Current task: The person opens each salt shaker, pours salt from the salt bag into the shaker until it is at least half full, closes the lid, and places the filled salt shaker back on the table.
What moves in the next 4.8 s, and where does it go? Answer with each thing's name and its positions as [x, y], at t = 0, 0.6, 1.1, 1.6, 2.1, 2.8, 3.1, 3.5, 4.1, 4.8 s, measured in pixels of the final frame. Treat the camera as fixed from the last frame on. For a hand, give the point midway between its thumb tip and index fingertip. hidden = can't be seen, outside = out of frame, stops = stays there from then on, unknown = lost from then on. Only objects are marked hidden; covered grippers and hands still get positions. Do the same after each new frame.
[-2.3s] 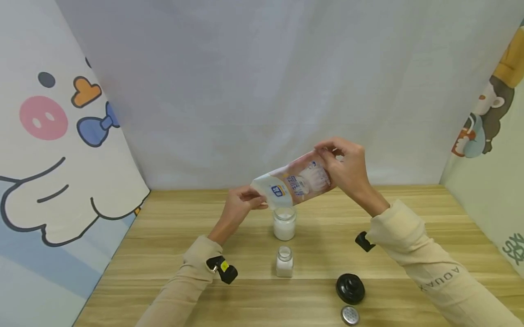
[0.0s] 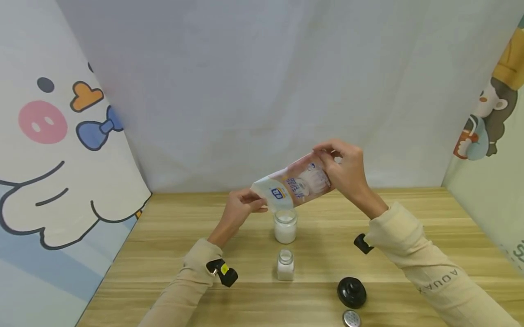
pink and white salt bag: [294, 182] [294, 181] [294, 181] [294, 180] [294, 181] [294, 180] [294, 180] [300, 184] [312, 195] [306, 199]
left hand: [263, 197] [263, 197] [263, 197] [263, 197] [263, 197] [263, 197] [263, 196] [264, 196] [272, 183] [289, 159]
right hand: [310, 151] [310, 151] [310, 151] [311, 151] [310, 150] [310, 150] [310, 150] [322, 157] [344, 189] [329, 230]

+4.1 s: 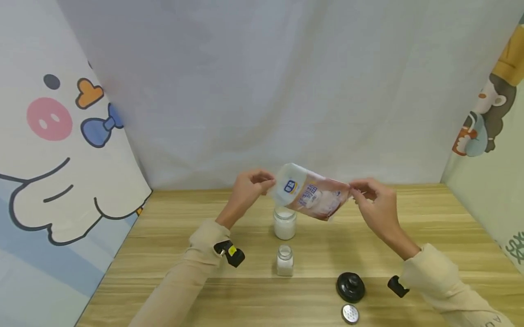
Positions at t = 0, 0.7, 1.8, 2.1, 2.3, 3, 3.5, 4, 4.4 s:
pink and white salt bag: [309, 193] [303, 197] [236, 236] [231, 243] [226, 246] [221, 250] stops
left hand: [272, 180] [288, 157] [235, 188] [232, 197] [227, 203] [221, 210] [218, 202] [225, 200] [240, 215]
right hand: [342, 186] [326, 226] [263, 261] [251, 272] [246, 273] [234, 285] [236, 283] [255, 289] [284, 296]

